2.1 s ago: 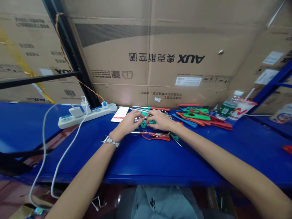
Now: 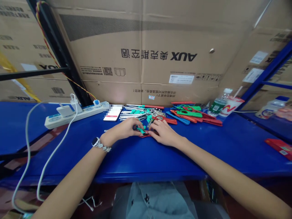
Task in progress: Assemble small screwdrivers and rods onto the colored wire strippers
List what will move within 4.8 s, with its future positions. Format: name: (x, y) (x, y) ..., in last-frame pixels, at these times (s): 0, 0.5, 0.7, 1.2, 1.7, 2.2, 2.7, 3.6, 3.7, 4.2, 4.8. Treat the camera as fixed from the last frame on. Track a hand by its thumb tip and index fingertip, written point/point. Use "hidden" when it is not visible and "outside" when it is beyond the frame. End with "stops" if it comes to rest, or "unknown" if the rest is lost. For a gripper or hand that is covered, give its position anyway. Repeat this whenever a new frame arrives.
teal plastic trigger: (141, 131) (142, 131) (142, 132) (145, 133) (147, 133) (147, 133) (147, 132) (147, 133) (147, 133) (146, 133) (150, 133)
left hand: (144, 135)/(144, 131) (143, 135)/(144, 131) (139, 132)/(144, 132) (142, 132)/(144, 133) (143, 133)/(144, 134) (144, 138)/(143, 139) (144, 137)/(143, 139) (145, 137)/(143, 139) (145, 137)/(143, 139) (144, 137)/(143, 139) (144, 130)/(148, 128)
right hand: (149, 132)/(150, 132) (149, 132)/(150, 132) (149, 132)/(150, 132) (150, 132)/(150, 133) (145, 135)/(148, 133) (148, 134)/(147, 133) (146, 133)/(147, 133) (149, 133)/(147, 134) (149, 133)/(147, 133) (148, 135)/(146, 135) (166, 121)/(162, 117)

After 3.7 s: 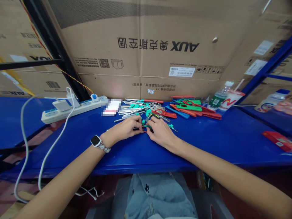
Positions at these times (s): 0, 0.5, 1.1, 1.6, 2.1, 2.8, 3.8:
red lighter body with metal tube: (145, 130) (145, 130) (145, 130) (145, 130) (145, 130) (155, 126) (145, 128)
red lighter cover half: (168, 114) (168, 114) (168, 113) (163, 110) (157, 118) (163, 115) (151, 127)
left hand: (144, 131)/(142, 133) (143, 131)/(142, 133) (143, 124)/(147, 122) (156, 110)/(157, 111) (145, 115)/(146, 113) (161, 130)/(163, 128) (137, 121)/(142, 121)
right hand: (148, 127)/(146, 127) (147, 129)/(145, 129) (165, 115)/(162, 111) (165, 113)/(161, 110) (155, 121)/(152, 114) (160, 117)/(157, 111) (153, 132)/(148, 125)

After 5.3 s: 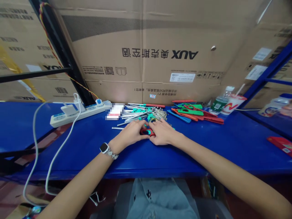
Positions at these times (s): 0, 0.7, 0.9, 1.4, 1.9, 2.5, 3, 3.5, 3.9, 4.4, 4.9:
red lighter body with metal tube: (146, 131) (150, 118) (153, 117) (146, 110) (154, 119) (153, 119) (149, 118) (136, 115) (136, 115) (134, 118) (141, 120)
red lighter cover half: (148, 132) (152, 120) (155, 121) (146, 115) (154, 120) (153, 120) hidden hidden hidden hidden hidden
teal plastic trigger: (149, 132) (153, 121) hidden hidden hidden hidden hidden hidden hidden hidden hidden
left hand: (149, 137)/(148, 128) (155, 111)/(154, 120) (158, 107)/(161, 112) (157, 102)/(156, 107) (156, 122)/(153, 125) (156, 122)/(156, 123) (154, 119)/(151, 124) (141, 112)/(139, 118) (142, 113)/(140, 119) (139, 114)/(136, 120) (148, 119)/(144, 125)
right hand: (149, 136)/(149, 128) (153, 126)/(153, 123) (150, 125)/(153, 119) (150, 121)/(155, 127) (161, 110)/(161, 113) (160, 113)/(161, 116) (159, 108)/(157, 114) (148, 110)/(150, 111) (150, 107)/(150, 108) (143, 128)/(145, 126) (167, 104)/(169, 111)

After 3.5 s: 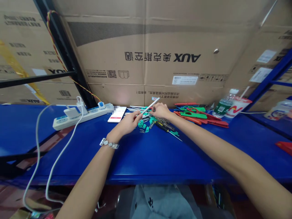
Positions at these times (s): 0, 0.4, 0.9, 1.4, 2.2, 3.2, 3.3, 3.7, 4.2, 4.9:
red lighter body with metal tube: (138, 117) (139, 118) (136, 121) (148, 123) (150, 124) (151, 122) (151, 123) (160, 122) (157, 122) (156, 122)
teal plastic collar: hidden hidden hidden (173, 109) (171, 115) (173, 112) (173, 112) (161, 117) (156, 120) (155, 121)
left hand: (143, 115)/(141, 121) (144, 116)/(142, 122) (141, 117)/(139, 123) (150, 122)/(146, 128) (150, 124)/(146, 129) (150, 122)/(146, 127) (151, 122)/(148, 127) (155, 126)/(154, 117) (151, 125)/(153, 116) (152, 126)/(154, 117)
right hand: (150, 113)/(152, 113) (152, 110)/(152, 110) (145, 131)/(147, 129) (170, 106)/(172, 113) (170, 115)/(169, 115) (171, 111)/(173, 113) (170, 113)/(172, 114) (153, 117)/(156, 118) (154, 116)/(158, 121) (153, 122)/(154, 122)

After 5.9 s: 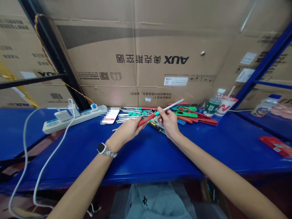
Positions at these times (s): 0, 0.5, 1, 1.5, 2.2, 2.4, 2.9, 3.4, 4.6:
red lighter body with metal tube: (147, 119) (147, 119) (147, 118) (158, 106) (147, 107) (150, 108) stops
red lighter cover half: (145, 120) (146, 120) (147, 120) (159, 107) (148, 106) (152, 108) stops
teal plastic collar: (157, 113) (155, 113) (157, 110) (154, 99) (141, 107) stops
green lighter shell half: hidden hidden hidden hidden hidden hidden (186, 111) (186, 111) (171, 109)
left hand: (146, 124)/(143, 126) (146, 124)/(143, 124) (147, 123)/(145, 125) (141, 112)/(141, 113) (132, 106)/(135, 107) (132, 106)/(135, 107) (144, 111)/(146, 113) (164, 114)/(166, 114) (167, 108)/(165, 107)
right hand: (157, 107)/(160, 113) (156, 106)/(157, 113) (153, 111)/(147, 117) (152, 110)/(153, 108) (151, 107)/(148, 106) (152, 105)/(149, 103) (162, 109)/(160, 110) (177, 119)/(176, 117) (175, 114)/(173, 110)

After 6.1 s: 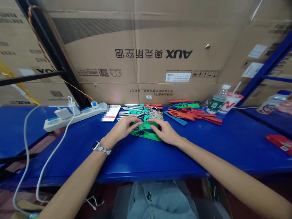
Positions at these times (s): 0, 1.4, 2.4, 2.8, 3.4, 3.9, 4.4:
green lighter cover half: (148, 125) (166, 117) (170, 120) stops
metal tube with thin wires: hidden (140, 115) (142, 96) (142, 95) (141, 100) (142, 104) (141, 103)
left hand: (142, 123)/(143, 124) (139, 116)/(139, 116) (142, 96)/(142, 95) (141, 96)/(142, 95) (139, 102)/(139, 101) (139, 106)/(138, 106) (138, 106)/(137, 105)
right hand: (151, 126)/(145, 122) (163, 116)/(162, 118) (151, 103)/(150, 103) (149, 107)/(148, 104) (151, 109)/(149, 107) (152, 104)/(149, 105) (147, 105)/(148, 107)

